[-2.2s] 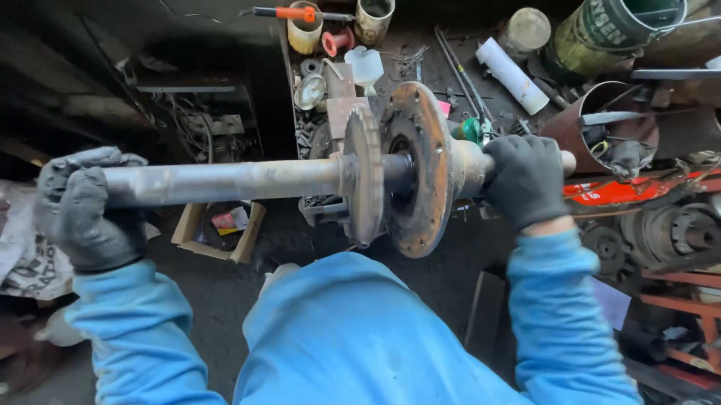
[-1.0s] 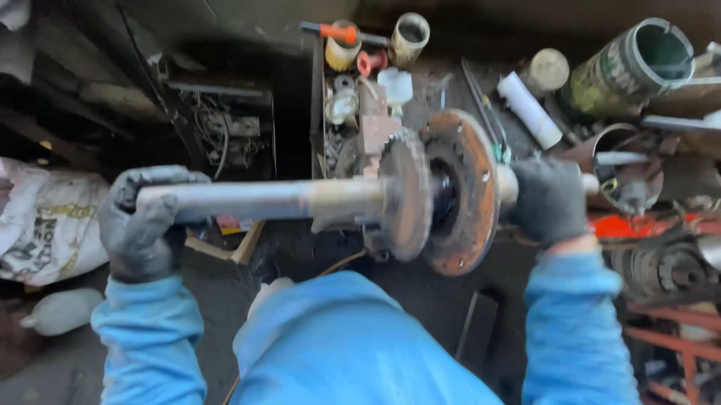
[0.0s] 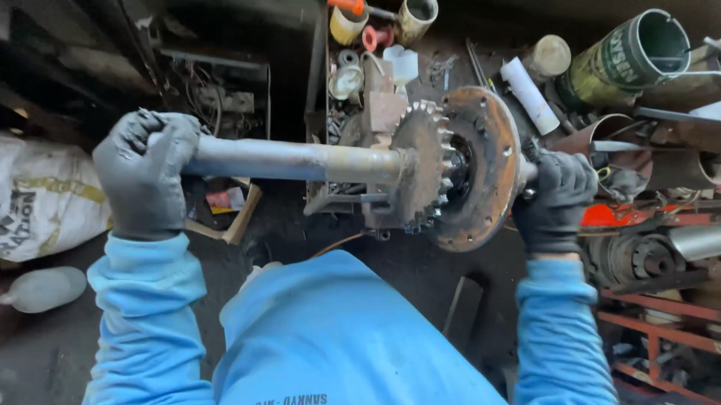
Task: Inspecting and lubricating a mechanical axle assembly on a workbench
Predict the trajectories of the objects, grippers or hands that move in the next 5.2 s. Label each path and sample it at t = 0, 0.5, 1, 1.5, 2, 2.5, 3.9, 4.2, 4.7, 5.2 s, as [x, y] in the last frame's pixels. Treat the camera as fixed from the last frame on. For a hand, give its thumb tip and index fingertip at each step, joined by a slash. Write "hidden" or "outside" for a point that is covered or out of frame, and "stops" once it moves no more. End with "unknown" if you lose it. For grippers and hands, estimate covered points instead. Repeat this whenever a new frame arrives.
left hand: [180, 129]/[190, 133] [186, 145]/[190, 128] [196, 145]/[194, 131] [187, 144]/[190, 132] [177, 127]/[177, 127] [179, 136]/[172, 122] [180, 134]/[184, 132] [179, 133]/[182, 119] [200, 135]/[193, 133] [196, 135]/[187, 134]
right hand: [512, 172]/[532, 156] [524, 179]/[533, 150] [519, 188]/[516, 173] [511, 162]/[523, 155] [519, 165]/[536, 158] [517, 178]/[519, 150] [512, 185]/[522, 153] [506, 178]/[516, 159] [519, 161]/[530, 156] [514, 181]/[523, 152]

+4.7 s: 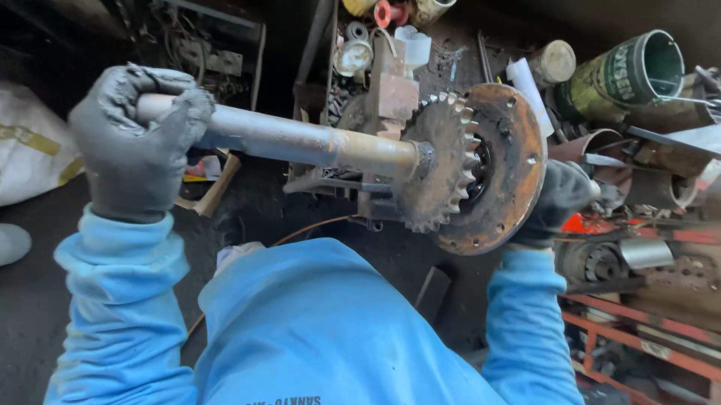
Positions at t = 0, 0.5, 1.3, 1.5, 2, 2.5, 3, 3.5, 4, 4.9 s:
left hand: [196, 95]/[186, 91] [191, 94]/[178, 92] [166, 86]/[159, 74] [165, 92]/[169, 86] [172, 108]/[167, 85] [191, 110]/[180, 82] [183, 96]/[185, 84] [188, 74]/[180, 80] [170, 92]/[172, 95] [172, 95]/[178, 92]
right hand: [518, 164]/[531, 160] [515, 184]/[528, 156] [512, 189]/[540, 161] [526, 165]/[546, 161] [528, 194]/[532, 144] [515, 191]/[516, 182] [510, 171]/[528, 156] [511, 185]/[530, 158] [522, 198]/[515, 168] [508, 169]/[524, 157]

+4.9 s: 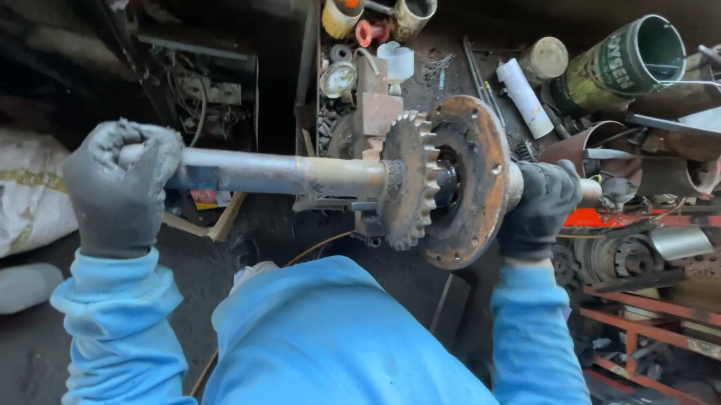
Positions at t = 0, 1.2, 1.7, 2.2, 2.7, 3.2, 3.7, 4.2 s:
left hand: [160, 146]/[166, 142] [149, 122]/[143, 118] [146, 125]/[139, 120] [147, 123]/[142, 123] [143, 124]/[138, 120] [137, 124]/[134, 119] [128, 126]/[125, 118] [147, 114]/[153, 120]
right hand: [497, 176]/[511, 163] [488, 211]/[489, 162] [486, 210]/[491, 163] [486, 210]/[490, 162] [482, 209]/[490, 162] [486, 201]/[499, 160] [501, 178]/[504, 172] [501, 204]/[509, 167]

